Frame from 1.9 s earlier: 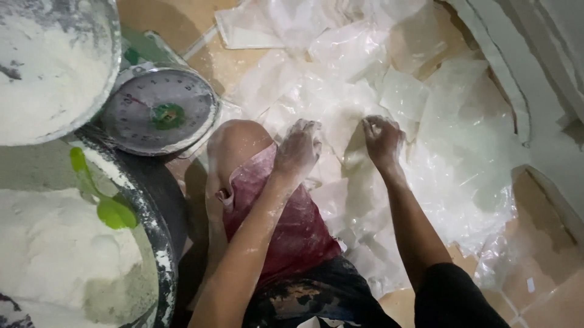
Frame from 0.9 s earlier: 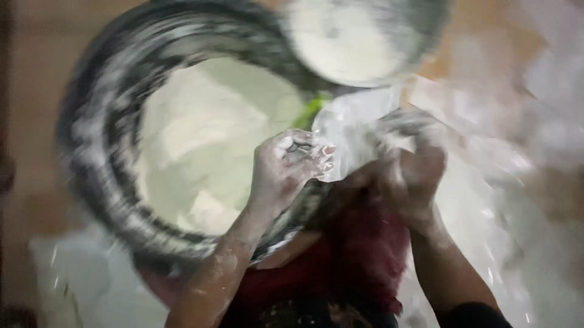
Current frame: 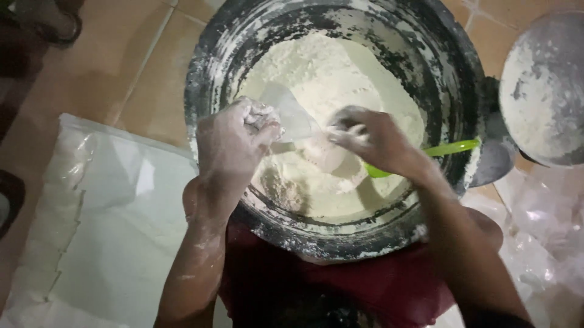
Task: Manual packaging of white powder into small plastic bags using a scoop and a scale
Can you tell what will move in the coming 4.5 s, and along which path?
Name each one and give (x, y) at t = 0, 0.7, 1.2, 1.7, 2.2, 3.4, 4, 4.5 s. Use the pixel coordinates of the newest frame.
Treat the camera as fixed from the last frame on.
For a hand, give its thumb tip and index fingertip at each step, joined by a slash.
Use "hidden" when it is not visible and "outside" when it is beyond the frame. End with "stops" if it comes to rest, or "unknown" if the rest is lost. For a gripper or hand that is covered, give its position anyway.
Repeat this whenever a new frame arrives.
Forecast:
green plastic scoop: (425, 153) (350, 140) (318, 155) (363, 147) (350, 102) (399, 170) (378, 167) (361, 164)
small clear plastic bag: (290, 117) (278, 104) (279, 113) (324, 135) (305, 149) (339, 147) (319, 156) (334, 150)
left hand: (283, 129)/(258, 120) (271, 115)/(259, 102) (281, 117)/(270, 114) (317, 135)/(311, 136) (318, 127)/(312, 135) (326, 140)/(325, 130) stops
right hand: (329, 135)/(333, 122) (362, 149)/(369, 149) (323, 163)/(330, 160) (365, 158)/(368, 152) (320, 125)/(324, 136) (409, 183)/(421, 185) (338, 146)/(338, 159) (373, 161)/(372, 161)

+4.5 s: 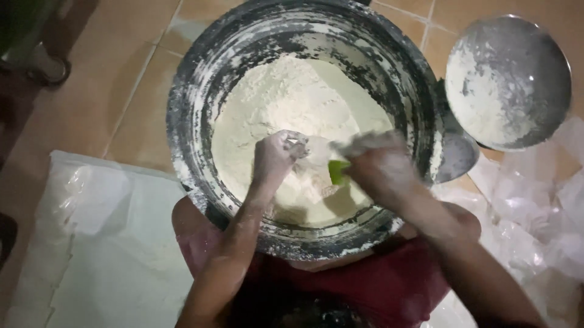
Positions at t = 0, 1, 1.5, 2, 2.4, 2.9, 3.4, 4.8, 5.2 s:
green plastic scoop: (341, 170) (364, 167) (364, 167) (364, 167) (365, 169) (372, 159) (398, 156) outside (382, 174)
small clear plastic bag: (312, 159) (550, 85) (510, 90) (519, 94) (519, 94) (519, 94) (519, 94) (509, 82) (479, 83)
left hand: (305, 148)/(301, 143) (560, 36)/(546, 40) (511, 56)/(482, 69) (396, 104)/(397, 81) (306, 131)/(303, 117) (308, 128)/(308, 117) (335, 127)/(335, 113) (497, 58)/(495, 60) (455, 50)/(458, 47)
right hand: (347, 165)/(347, 166) outside (526, 116)/(534, 95) (426, 135)/(436, 126) (398, 160)/(402, 164) (405, 176)/(405, 159) (428, 171)/(437, 160) outside (386, 183)/(393, 174)

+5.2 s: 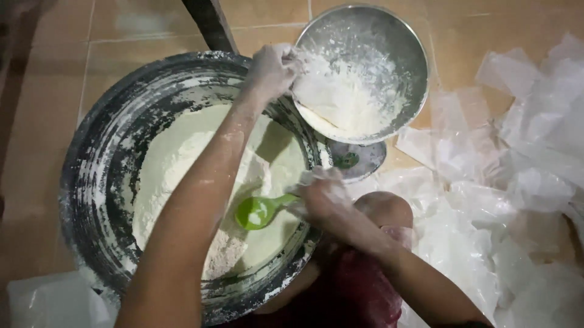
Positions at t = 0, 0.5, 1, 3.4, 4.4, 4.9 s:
small clear plastic bag: (326, 91) (336, 97) (328, 92) outside hidden hidden
left hand: (295, 67)/(299, 62) (342, 65)/(335, 65) (326, 62)/(324, 58) outside (138, 311)/(131, 301) (343, 288)/(338, 267)
right hand: (290, 207)/(299, 194) (338, 116)/(351, 95) (341, 105)/(367, 102) outside outside/(250, 326) (517, 282)/(525, 274)

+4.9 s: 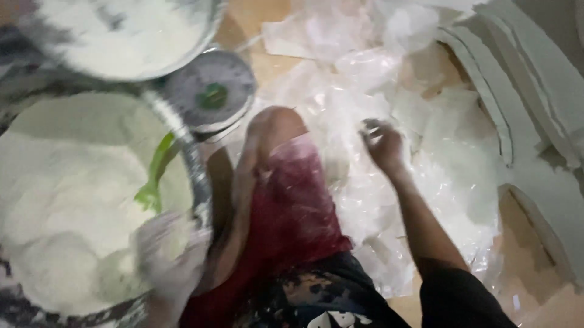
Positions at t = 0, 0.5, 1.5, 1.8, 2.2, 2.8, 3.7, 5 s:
green plastic scoop: (155, 178) (155, 178) (155, 178) (155, 178) (155, 178) (188, 201) (85, 256) (38, 284)
small clear plastic bag: hidden hidden (180, 161) (29, 235) outside outside outside (36, 325)
left hand: (202, 235)/(184, 220) (348, 122)/(345, 105) (159, 200)/(156, 189) (58, 276)/(51, 268) outside outside outside (14, 320)/(3, 315)
right hand: (365, 130)/(367, 121) (351, 131)/(358, 126) (166, 225)/(179, 211) (43, 250)/(77, 236) outside/(3, 304) (188, 200)/(169, 184) (64, 286)/(64, 267) outside

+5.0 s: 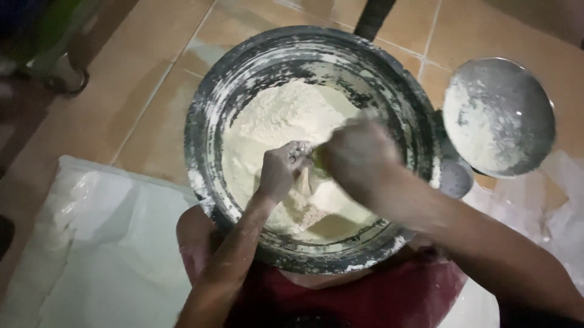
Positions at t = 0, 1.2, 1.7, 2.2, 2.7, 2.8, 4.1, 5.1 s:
green plastic scoop: (319, 157) (349, 155) (293, 164) (300, 157) (353, 182) stops
small clear plastic bag: (306, 173) (290, 166) (274, 183) (277, 177) (294, 168) (300, 167) (546, 142) (528, 136)
left hand: (305, 161)/(307, 154) (280, 160)/(277, 152) (274, 167)/(273, 165) (270, 170)/(271, 166) (286, 164)/(283, 155) (290, 162)/(288, 154) (556, 113)/(548, 107) (579, 95)/outside
right hand: (335, 157)/(339, 162) (372, 164)/(373, 153) (305, 167)/(310, 163) (297, 157)/(302, 155) (305, 181)/(310, 169) (310, 174)/(318, 173) outside (572, 122)/outside

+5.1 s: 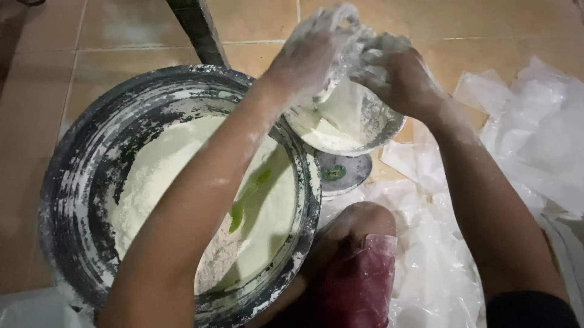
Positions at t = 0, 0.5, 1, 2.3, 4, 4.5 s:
green plastic scoop: (245, 198) (245, 198) (245, 198) (264, 179) hidden (284, 185)
small clear plastic bag: (342, 98) (340, 106) (335, 101) (362, 80) (362, 80) (349, 94)
left hand: (343, 55)/(357, 38) (326, 79)/(329, 83) (313, 74)/(308, 83) (175, 184)/(169, 169) (309, 36)/(310, 28) (339, 74)/(353, 71)
right hand: (357, 77)/(363, 66) (358, 130)/(359, 118) (361, 87)/(364, 86) (279, 175)/(278, 166) unknown

